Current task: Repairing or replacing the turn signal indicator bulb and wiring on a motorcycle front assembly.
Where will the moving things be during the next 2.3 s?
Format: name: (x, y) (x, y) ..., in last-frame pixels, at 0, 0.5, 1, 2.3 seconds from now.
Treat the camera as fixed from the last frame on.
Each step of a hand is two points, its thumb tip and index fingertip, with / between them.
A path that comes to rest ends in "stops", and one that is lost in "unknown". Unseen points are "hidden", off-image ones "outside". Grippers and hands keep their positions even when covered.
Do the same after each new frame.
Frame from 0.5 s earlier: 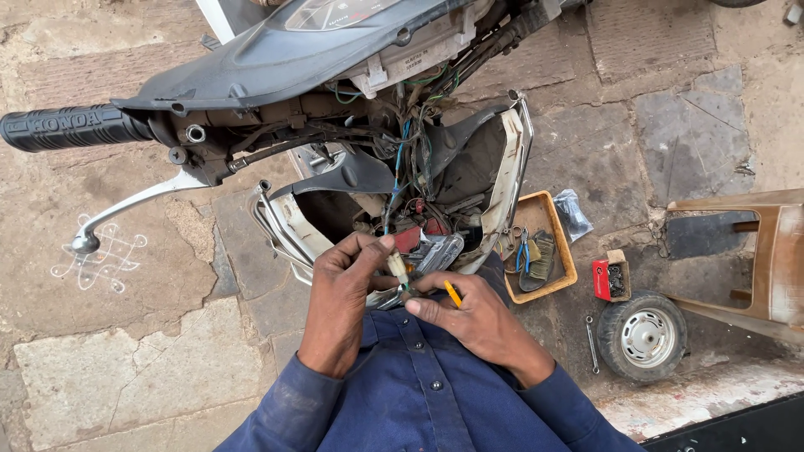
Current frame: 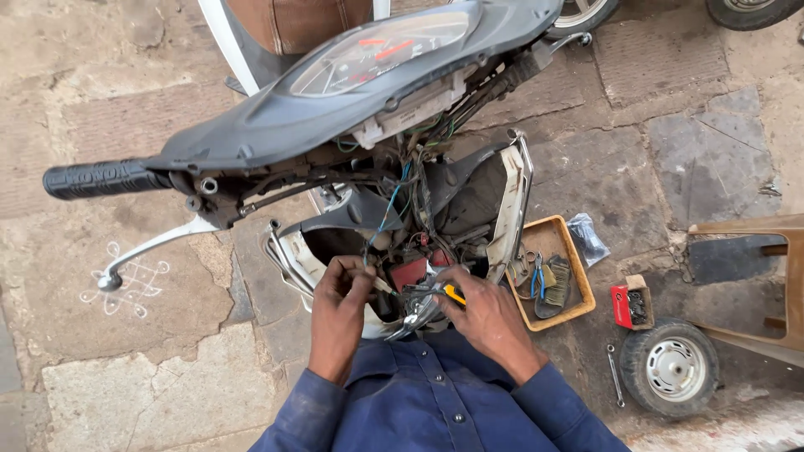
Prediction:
yellow utility knife: (454, 295) (477, 281) (586, 212) (584, 194)
left hand: (364, 268)/(370, 272) (426, 229)/(404, 228) (439, 206)/(393, 214) (413, 221)/(387, 237)
right hand: (436, 296)/(445, 281) (456, 303)/(459, 272) (558, 211)/(546, 216) (592, 199)/(578, 187)

